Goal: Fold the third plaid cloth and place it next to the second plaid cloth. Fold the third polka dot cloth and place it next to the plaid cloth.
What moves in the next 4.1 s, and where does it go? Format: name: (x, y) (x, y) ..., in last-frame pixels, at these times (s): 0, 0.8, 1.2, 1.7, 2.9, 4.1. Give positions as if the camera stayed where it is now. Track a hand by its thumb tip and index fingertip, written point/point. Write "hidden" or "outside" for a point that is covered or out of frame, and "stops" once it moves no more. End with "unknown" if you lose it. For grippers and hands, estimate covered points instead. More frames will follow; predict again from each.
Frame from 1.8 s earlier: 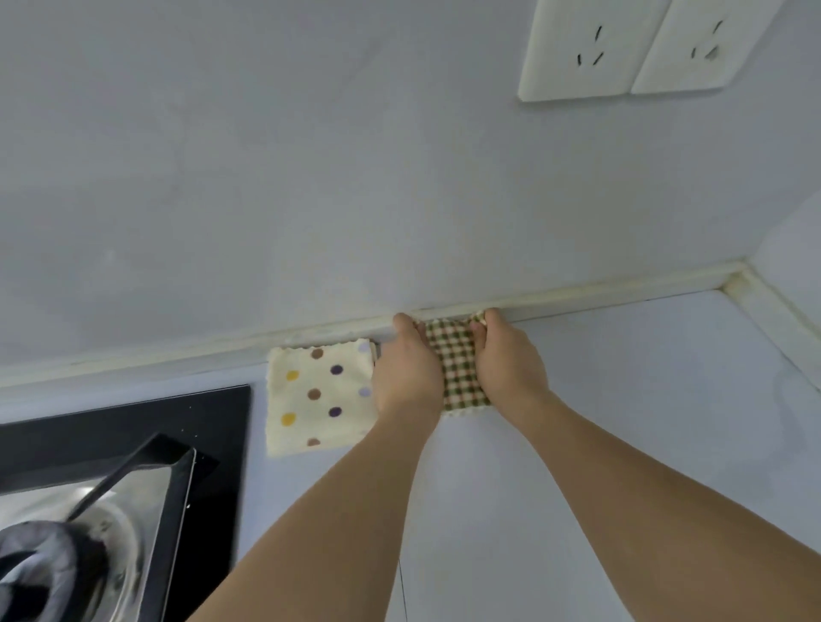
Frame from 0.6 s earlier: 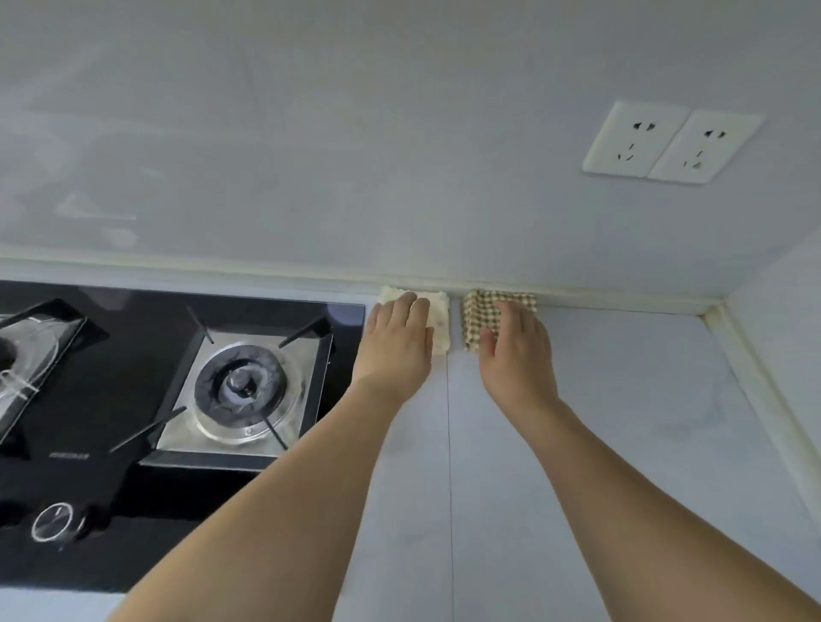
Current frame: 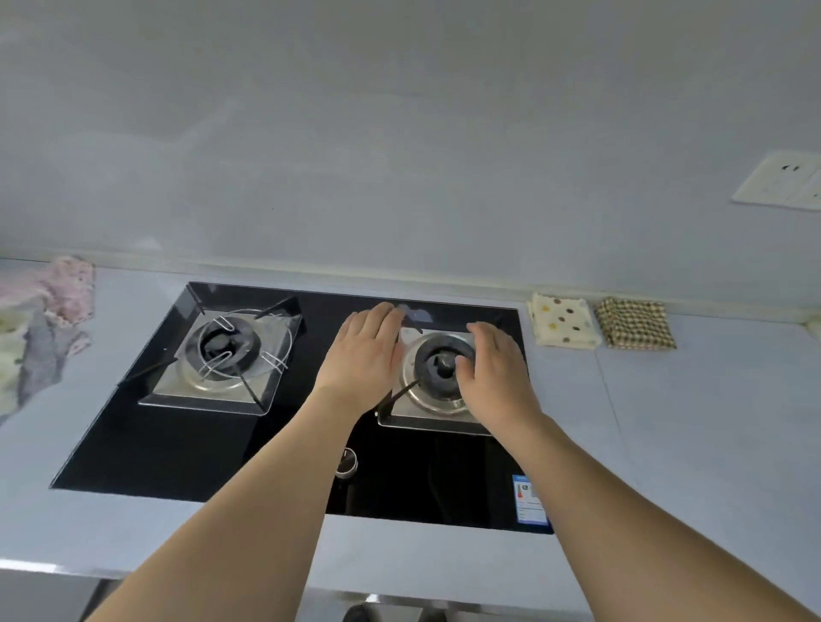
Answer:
cream polka dot cloth: (10, 353) (10, 353) (10, 353) (18, 380) outside outside
left hand: (398, 341)/(396, 313) (102, 337)/(112, 313) outside outside outside outside
right hand: (461, 353)/(468, 321) (173, 337)/(186, 306) (30, 361)/(43, 335) outside outside outside

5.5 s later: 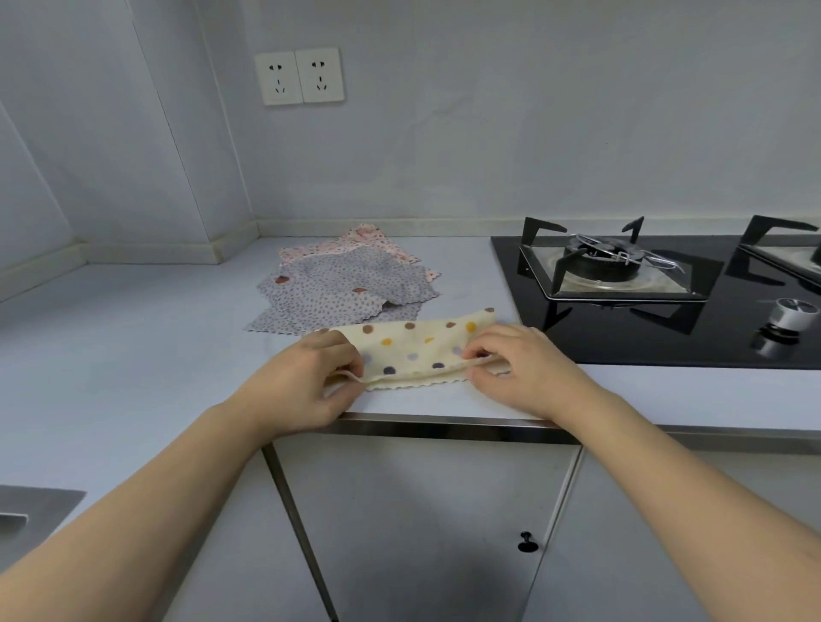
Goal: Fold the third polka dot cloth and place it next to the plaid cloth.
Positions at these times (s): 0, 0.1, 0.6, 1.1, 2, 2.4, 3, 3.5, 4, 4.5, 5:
cream polka dot cloth: (417, 350) (416, 349) (439, 339) (438, 344) (416, 386) (415, 381) (434, 352) (413, 374) (407, 372) (410, 366) (422, 346)
left hand: (357, 384)/(355, 382) (357, 366)/(352, 371) (369, 336)/(355, 331) (367, 320)/(364, 339) (364, 355)/(355, 347) (334, 340)/(348, 344) (342, 306)/(354, 325) (350, 335)/(346, 343) (331, 337)/(343, 335) (311, 368)/(337, 357) (389, 330)/(400, 322)
right hand: (467, 369)/(462, 356) (460, 373)/(461, 352) (510, 314)/(509, 315) (529, 296)/(517, 305) (433, 350)/(443, 329) (450, 336)/(448, 325) (480, 317)/(473, 316) (436, 323)/(442, 289) (400, 360)/(418, 328) (373, 416)/(379, 410) (464, 344)/(460, 337)

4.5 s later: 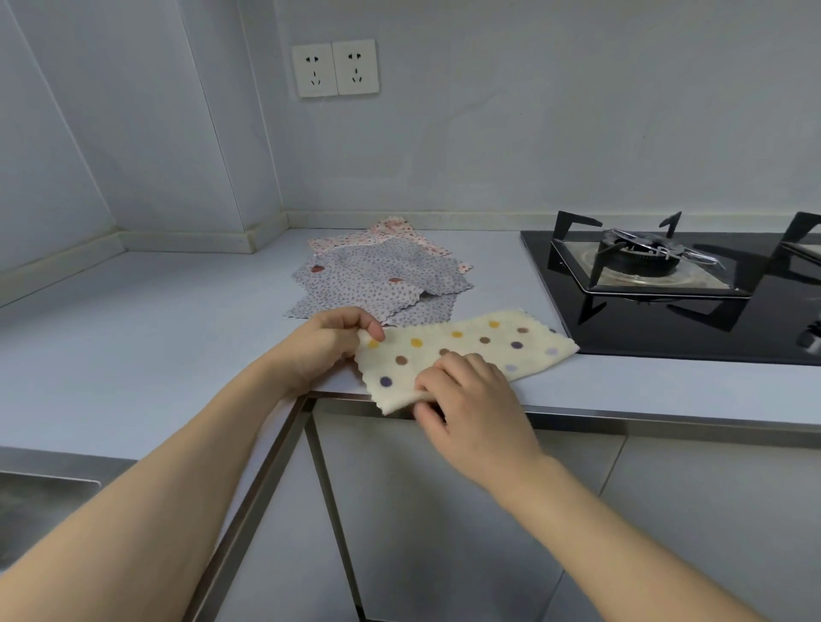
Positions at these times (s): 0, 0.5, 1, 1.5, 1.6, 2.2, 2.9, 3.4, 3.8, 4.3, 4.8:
cream polka dot cloth: (455, 353) (470, 333) (500, 348) (501, 352) (503, 349) (499, 358) (499, 345) (502, 328) (489, 332) (494, 335) (497, 337)
left hand: (358, 352)/(382, 343) (438, 316)/(445, 310) (472, 312)/(461, 318) (479, 315)/(459, 324) (484, 309)/(467, 323) (473, 305)/(469, 322) (487, 312)/(490, 316) (471, 298)/(469, 305) (461, 288)/(464, 302) (460, 280)/(462, 301) (464, 288)/(466, 309)
right hand: (420, 401)/(426, 396) (513, 331)/(509, 325) (543, 331)/(538, 308) (543, 337)/(543, 325) (548, 340)/(539, 320) (529, 321)/(524, 328) (547, 313)/(534, 319) (537, 319)/(526, 313) (535, 285)/(528, 305) (542, 288)/(534, 302) (546, 290)/(536, 305)

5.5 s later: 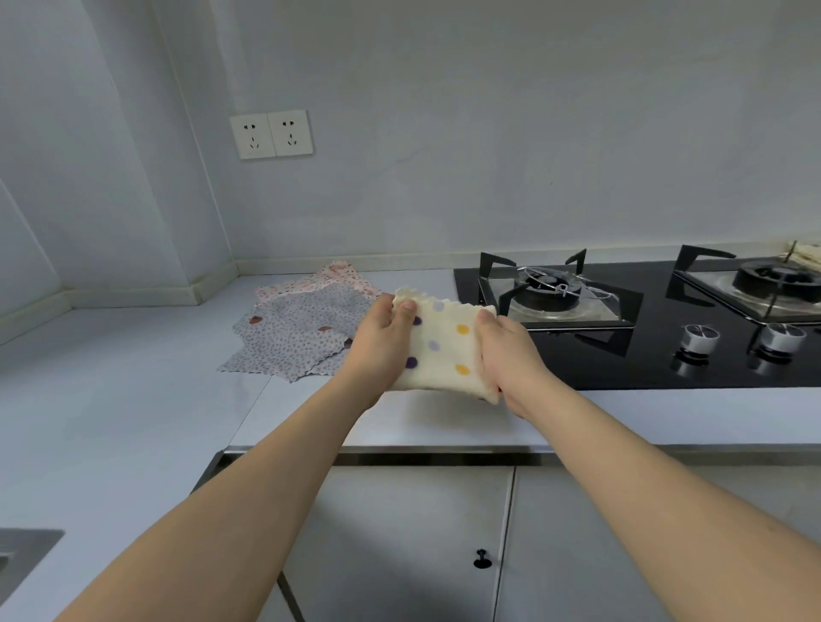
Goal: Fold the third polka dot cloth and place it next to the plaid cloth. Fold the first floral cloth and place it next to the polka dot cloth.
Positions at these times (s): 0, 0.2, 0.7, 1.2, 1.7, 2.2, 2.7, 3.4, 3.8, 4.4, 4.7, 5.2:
cream polka dot cloth: (444, 345) (448, 313) (577, 170) outside outside outside outside outside outside outside outside hidden
left hand: (402, 298)/(412, 311) (413, 277)/(419, 289) (540, 129)/(543, 144) (779, 88)/(776, 105) outside outside (805, 244)/(813, 241) outside (817, 191)/(791, 183) (644, 189)/(620, 178) (539, 201)/(522, 193) (331, 291)/(335, 293)
right hand: (486, 307)/(469, 325) (482, 273)/(471, 292) (625, 134)/(617, 165) outside outside outside outside outside outside (702, 186)/(689, 172) (599, 194)/(587, 178) (418, 256)/(403, 248)

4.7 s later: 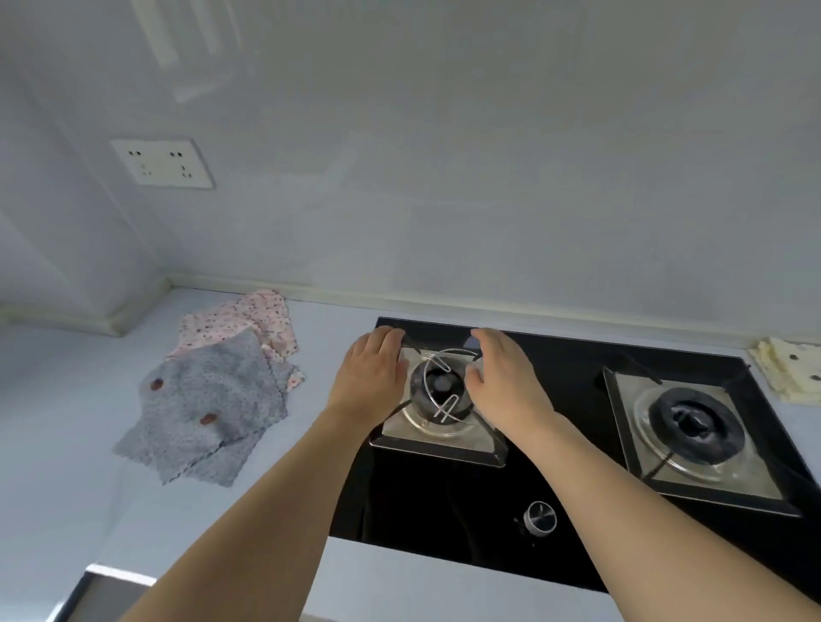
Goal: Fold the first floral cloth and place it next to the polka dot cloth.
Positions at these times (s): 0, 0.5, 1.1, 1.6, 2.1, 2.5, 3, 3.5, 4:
grey floral cloth with strawberries: (205, 404) (205, 404) (222, 382) (209, 422) (231, 502) (251, 477) (258, 487) (253, 489) (252, 481)
left hand: (403, 355)/(399, 327) (189, 415)/(202, 406) (203, 426)/(212, 422) (36, 464)/(61, 463) (72, 488)/(78, 499) (126, 496)/(146, 486) (134, 570)/(148, 566) (144, 594)/(141, 576) (116, 563)/(123, 557)
right hand: (468, 363)/(470, 327) (271, 396)/(266, 373) (243, 430)/(248, 415) (192, 448)/(197, 466) (228, 473)/(223, 471) (251, 488)/(245, 481) (251, 566)/(249, 560) (227, 577)/(236, 565) (239, 547)/(250, 544)

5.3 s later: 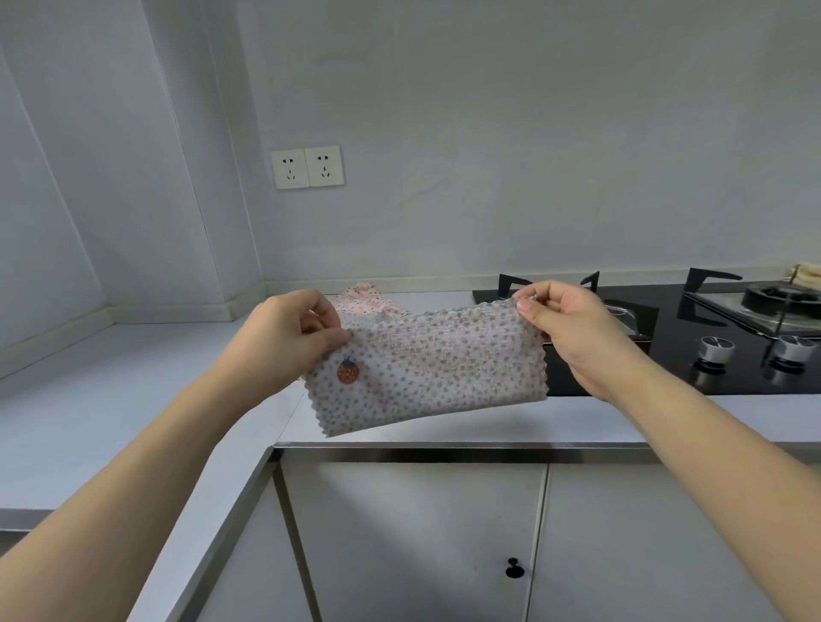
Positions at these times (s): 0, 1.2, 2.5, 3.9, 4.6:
grey floral cloth with strawberries: (430, 365) (399, 408) (384, 394) (432, 400) (424, 401)
left hand: (348, 330)/(335, 335) (355, 387)/(338, 397) (356, 378)/(357, 382) (415, 364)/(411, 373) (418, 358)/(421, 346)
right hand: (518, 301)/(509, 300) (413, 377)/(423, 360) (412, 384)/(415, 390) (471, 376)/(475, 386) (469, 380)/(467, 389)

